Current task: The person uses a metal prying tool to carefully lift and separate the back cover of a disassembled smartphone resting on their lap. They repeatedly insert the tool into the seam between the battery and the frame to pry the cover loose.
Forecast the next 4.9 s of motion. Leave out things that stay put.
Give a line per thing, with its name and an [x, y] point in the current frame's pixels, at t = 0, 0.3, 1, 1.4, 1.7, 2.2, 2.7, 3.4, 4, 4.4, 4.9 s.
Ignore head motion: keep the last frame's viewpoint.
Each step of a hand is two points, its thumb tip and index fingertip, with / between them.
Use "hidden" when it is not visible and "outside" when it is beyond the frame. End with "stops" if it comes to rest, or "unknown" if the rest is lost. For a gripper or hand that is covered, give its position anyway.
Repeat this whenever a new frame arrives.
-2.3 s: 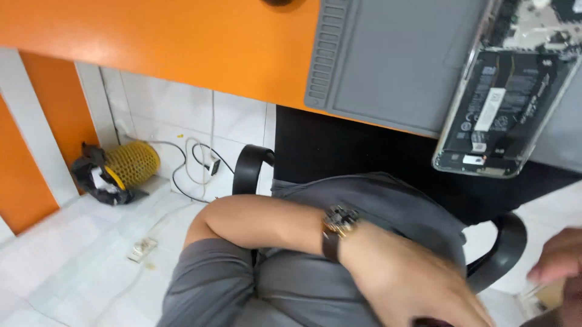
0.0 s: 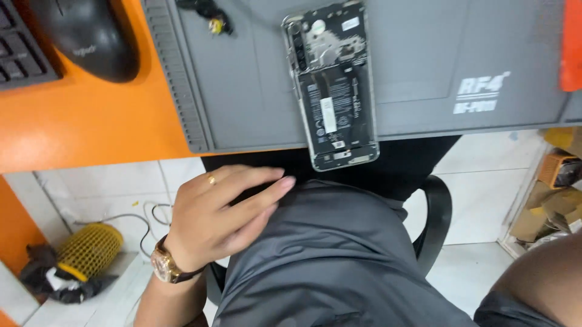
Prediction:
left hand: [256, 201]/[285, 187] [286, 184]/[283, 182] [291, 179]/[293, 168] [293, 162]/[300, 162] [311, 165]/[315, 156] [344, 181]/[344, 143] [345, 188]/[343, 119] [349, 158]/[336, 114] [355, 157]/[335, 112] [346, 144]/[332, 120] [324, 135]/[333, 126]

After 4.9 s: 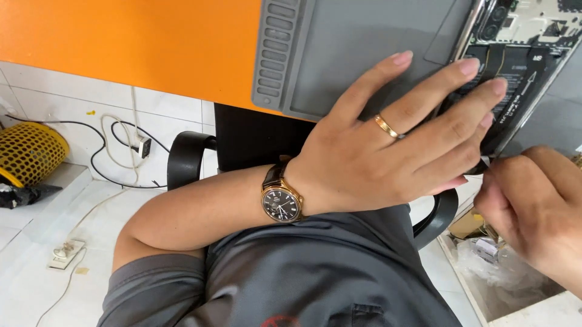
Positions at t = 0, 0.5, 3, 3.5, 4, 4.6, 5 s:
white stretchy adhesive strip: [486, 161] [492, 163] hidden [515, 163] [515, 163] [504, 157] [511, 160]
left hand: [482, 136]/[476, 121] [482, 137]/[479, 116] [483, 156]/[497, 124] [486, 162]/[504, 126] [486, 165]/[504, 126] [489, 146]/[503, 110] [485, 146]/[498, 110]
right hand: [500, 164]/[514, 198] [505, 192]/[512, 213] unknown

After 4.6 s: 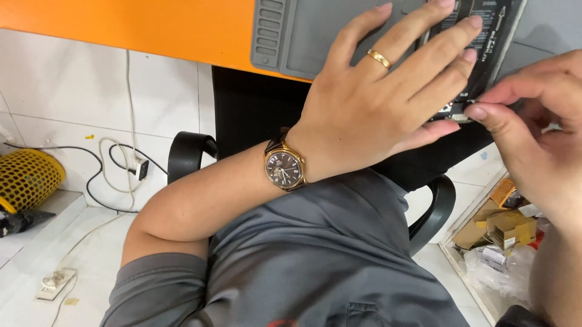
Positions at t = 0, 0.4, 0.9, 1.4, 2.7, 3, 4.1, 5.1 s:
white stretchy adhesive strip: [471, 102] [479, 107] [466, 106] [462, 104] [477, 134] [477, 134] [465, 136] [477, 170]
left hand: [460, 103]/[461, 54] [456, 104]/[457, 56] [459, 104]/[449, 65] [458, 104]/[451, 58] [462, 93]/[451, 66] [459, 95]/[450, 64] [457, 97]/[460, 53] [449, 107]/[459, 52]
right hand: [469, 100]/[485, 99] [509, 112]/[518, 121] [500, 135]/[498, 146] [474, 96]/[486, 100] [507, 195]/[515, 211] [515, 183]/[507, 184] [494, 209]/[479, 219] [506, 269]/[491, 284]

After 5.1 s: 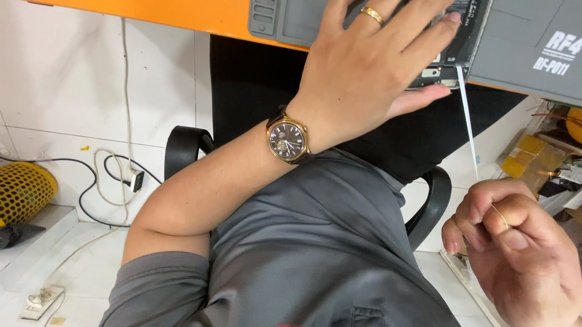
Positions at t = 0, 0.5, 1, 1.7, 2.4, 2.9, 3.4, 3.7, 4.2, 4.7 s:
metal tweezers: hidden hidden hidden hidden hidden hidden [495, 122] [494, 86] [491, 83] [491, 103]
white stretchy adhesive strip: [469, 129] [477, 150] [394, 118] hidden hidden hidden hidden hidden hidden hidden
right hand: [507, 231]/[494, 251] [516, 286]/[502, 300] [510, 295]/[497, 315] [408, 129]/[389, 106] [500, 167]/[485, 143] unknown

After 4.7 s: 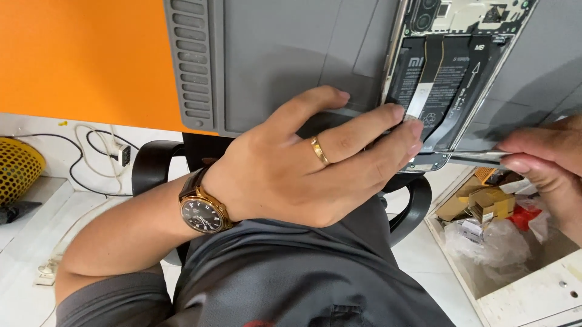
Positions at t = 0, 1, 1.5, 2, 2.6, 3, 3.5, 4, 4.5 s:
metal tweezers: [489, 159] [485, 160] [484, 157] [482, 158] [481, 155] [479, 156] [481, 157] [471, 156] [469, 158]
right hand: [513, 157]/[500, 140] [501, 159]/[491, 147] [503, 172]/[496, 143] [493, 172]/[482, 143] [502, 156]/[494, 139] [503, 167]/[490, 145] [504, 170]/[500, 141] [499, 142]/[483, 147] [492, 149]/[481, 149]

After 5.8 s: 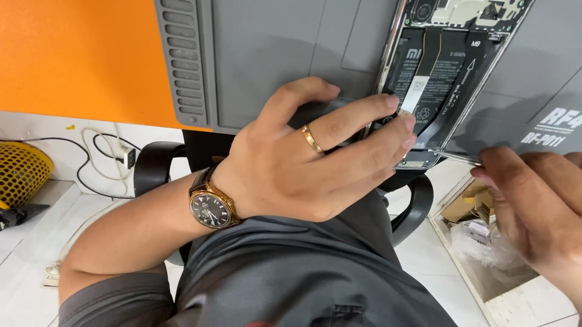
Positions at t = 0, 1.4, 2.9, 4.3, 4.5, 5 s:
left hand: [401, 147]/[404, 134] [395, 148]/[406, 133] [394, 153]/[409, 128] stops
right hand: [486, 163]/[488, 159] [497, 166]/[476, 133] [491, 150]/[478, 138] [497, 139]/[479, 137] [499, 142]/[480, 137] [513, 142]/[477, 136]

